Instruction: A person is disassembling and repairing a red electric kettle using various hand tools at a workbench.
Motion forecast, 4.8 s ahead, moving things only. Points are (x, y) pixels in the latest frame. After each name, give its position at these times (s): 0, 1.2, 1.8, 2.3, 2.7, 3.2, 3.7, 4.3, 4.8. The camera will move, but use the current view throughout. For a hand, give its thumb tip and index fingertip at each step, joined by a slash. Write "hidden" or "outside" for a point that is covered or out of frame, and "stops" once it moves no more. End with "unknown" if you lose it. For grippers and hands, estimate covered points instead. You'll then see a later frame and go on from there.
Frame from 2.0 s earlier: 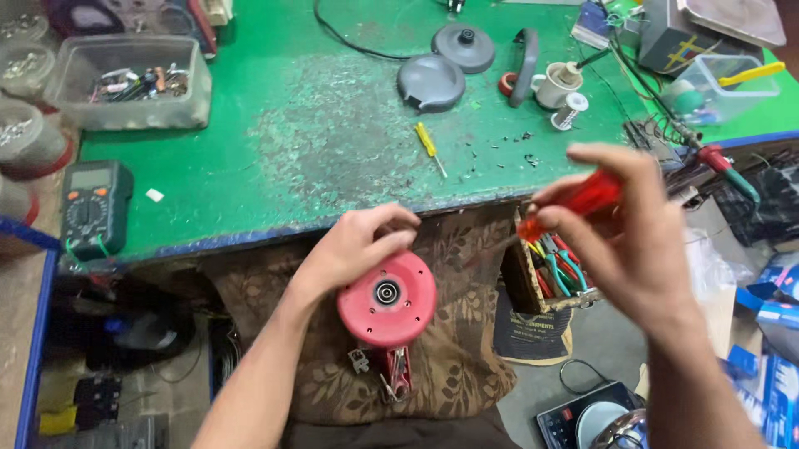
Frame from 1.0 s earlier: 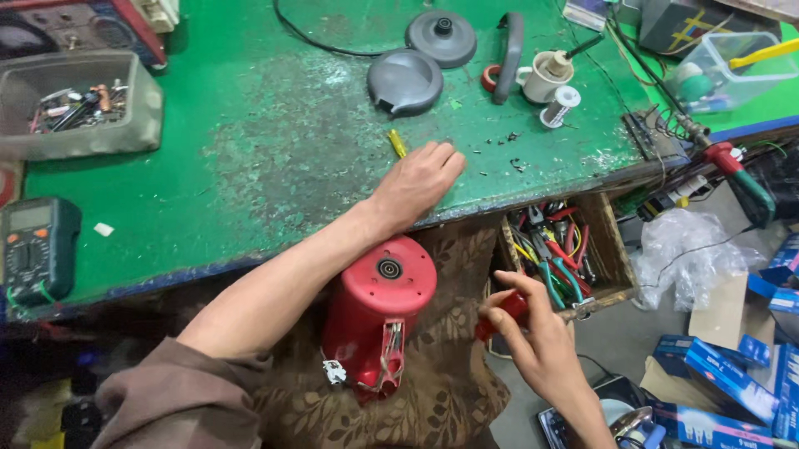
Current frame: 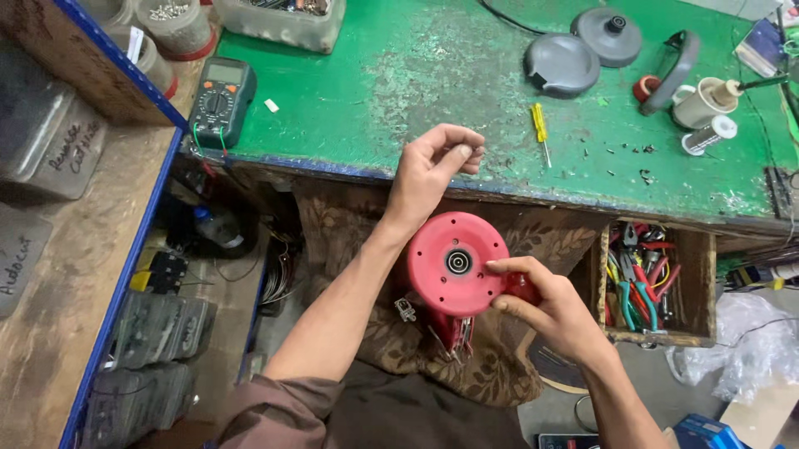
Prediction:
long red-handled screwdriver: (519, 288) hidden (663, 176) (699, 185) (604, 202) (570, 207) (566, 206) (569, 233) (562, 211)
left hand: (467, 147)/(479, 139) (471, 192)/(476, 183) (471, 191)/(476, 183) (464, 188)/(494, 171) (523, 258)/(532, 239) (518, 255)/(522, 241) (517, 259)/(520, 242) (522, 264)/(531, 243) (522, 260)/(527, 251)

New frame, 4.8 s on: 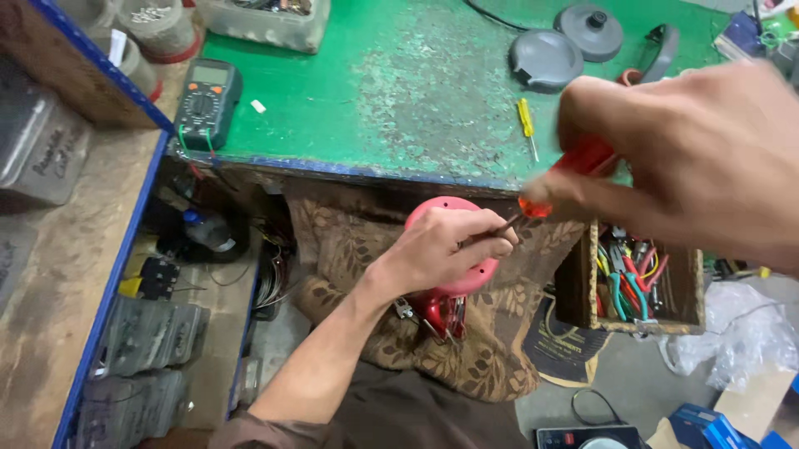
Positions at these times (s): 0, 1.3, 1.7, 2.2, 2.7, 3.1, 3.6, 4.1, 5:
long red-handled screwdriver: (544, 197) (517, 188) (550, 187) (546, 192) (552, 204) (559, 202) (555, 198) (571, 190) (557, 196)
left hand: (508, 249)/(513, 240) (485, 241)/(483, 238) (471, 185)/(502, 190) (472, 193)/(501, 201) (474, 193)/(502, 206) (488, 193)/(511, 211) (515, 256)/(514, 253) (514, 250)/(513, 250) (510, 245)/(505, 249)
right hand: (537, 203)/(578, 142) (526, 187)/(575, 136) (570, 185)/(585, 139) (565, 191)/(583, 132) (563, 211)/(597, 147) (567, 202)/(611, 142) (565, 200)/(596, 140) (572, 190)/(607, 145) (561, 194)/(606, 149)

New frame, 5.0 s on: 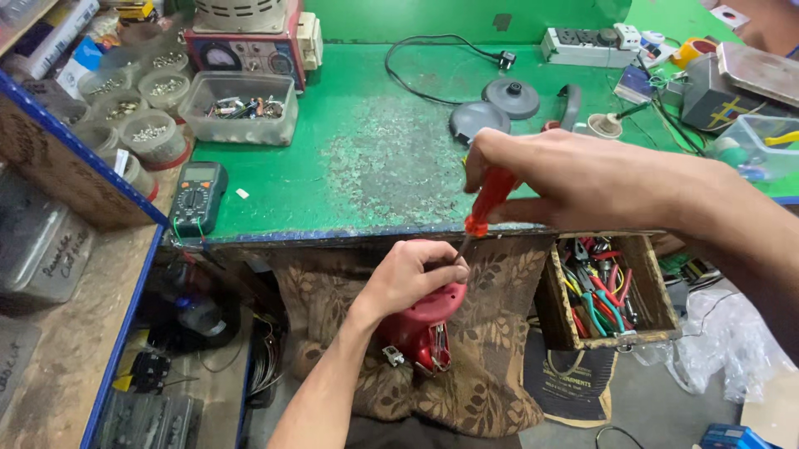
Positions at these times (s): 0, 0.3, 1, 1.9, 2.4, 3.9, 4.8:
long red-handled screwdriver: (479, 220) (474, 220) (487, 198) hidden hidden hidden hidden
left hand: (466, 271)/(464, 275) (428, 228)/(453, 228) (409, 216)/(425, 201) (391, 223)/(402, 212) (391, 227)/(402, 218) (394, 232)/(407, 222) (395, 232)/(407, 223)
right hand: (481, 218)/(505, 180) (479, 214)/(494, 173) (483, 177)/(502, 137) (521, 187)/(520, 184) (439, 285)/(429, 276) (427, 308)/(431, 294) (424, 304)/(426, 296)

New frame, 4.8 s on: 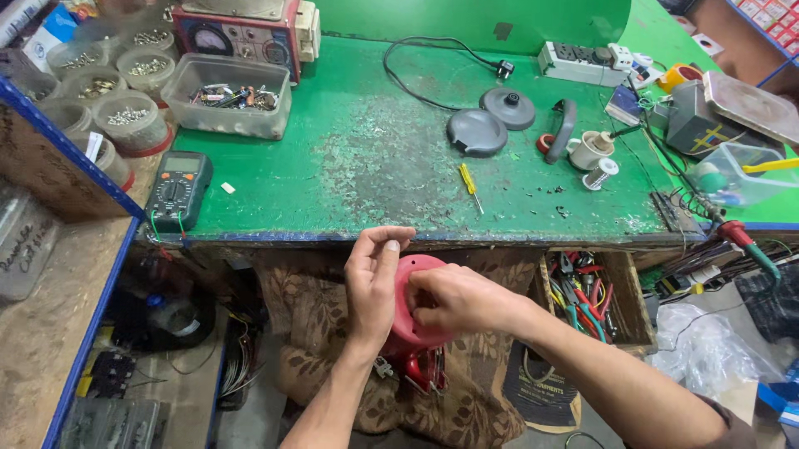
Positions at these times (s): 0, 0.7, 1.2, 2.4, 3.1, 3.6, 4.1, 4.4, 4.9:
left hand: (392, 243)/(405, 234) (393, 240)/(406, 231) (405, 287)/(430, 277) (401, 297)/(417, 304) (397, 299)/(416, 305) (396, 299)/(415, 307) (399, 300)/(413, 309) (399, 300)/(414, 308) (425, 316)/(414, 305)
right hand: (417, 317)/(418, 309) (413, 317)/(417, 306) (524, 206)/(520, 228) (497, 175)/(474, 193) (513, 223)/(508, 209) (455, 269)/(430, 222) (461, 268)/(461, 231) (453, 274)/(459, 217) (445, 269)/(481, 219)

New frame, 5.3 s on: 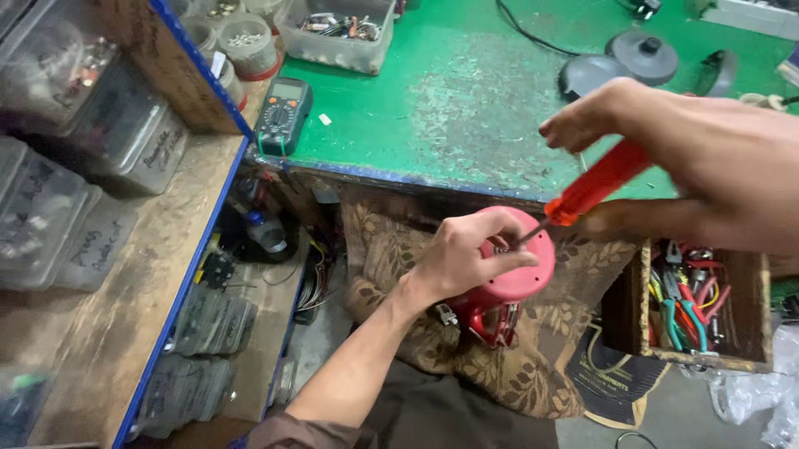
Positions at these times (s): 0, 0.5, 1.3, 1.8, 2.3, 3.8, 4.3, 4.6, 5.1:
long red-handled screwdriver: (572, 203) (566, 201) (584, 192) (579, 191) (582, 195) (613, 206) (627, 209) (612, 183) (579, 182)
left hand: (534, 261)/(526, 237) (536, 249)/(535, 246) (532, 236)/(538, 236) (536, 241)/(540, 235) (540, 246)/(541, 241) (530, 242)/(538, 243) (531, 241)/(539, 244) (539, 239)/(547, 241) (528, 237)/(540, 239)
right hand: (586, 205)/(585, 149) (572, 215)/(603, 163) (574, 201)/(601, 143) (597, 194)/(625, 148) (584, 204)/(615, 154) (582, 205)/(657, 136) (609, 202)/(652, 152) (600, 191)/(605, 128) (575, 188)/(577, 121)

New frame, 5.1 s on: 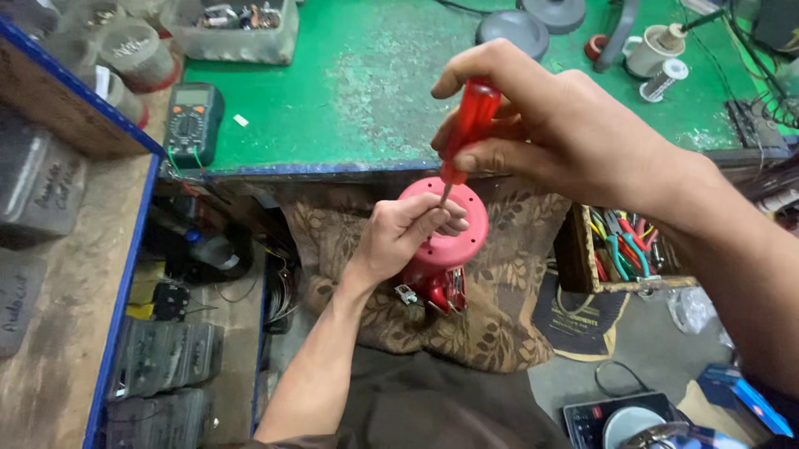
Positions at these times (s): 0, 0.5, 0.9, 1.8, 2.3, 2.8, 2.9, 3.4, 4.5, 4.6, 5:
red electric kettle: (439, 239) (439, 239) (439, 239) (420, 258) (380, 258) (356, 277) (359, 278) (441, 236) (431, 259) stops
long red-handled screwdriver: (459, 156) (455, 161) (592, 162) (625, 254) hidden hidden hidden hidden hidden hidden hidden
small wired kettle switch: (406, 294) (406, 294) (406, 294) (406, 294) (406, 294) (406, 294) (406, 294) hidden (477, 212) (488, 221) (487, 247)
left hand: (443, 215)/(459, 214) (445, 213)/(454, 222) (441, 208)/(457, 200) (392, 231)/(395, 200) (317, 241)/(318, 210) (259, 278)/(276, 255) (255, 283)/(279, 257) (353, 257)/(358, 201) (449, 268)/(460, 221) (453, 263)/(455, 215) (468, 265)/(462, 217)
right hand: (457, 163)/(444, 96) (452, 169)/(452, 94) (592, 182)/(649, 72) (631, 270)/(633, 263) (502, 284)/(496, 269) (423, 303)/(416, 301) (429, 299)/(421, 295) (501, 257)/(495, 202) (501, 233)/(490, 211) (511, 236)/(500, 217) (508, 253)/(501, 238)

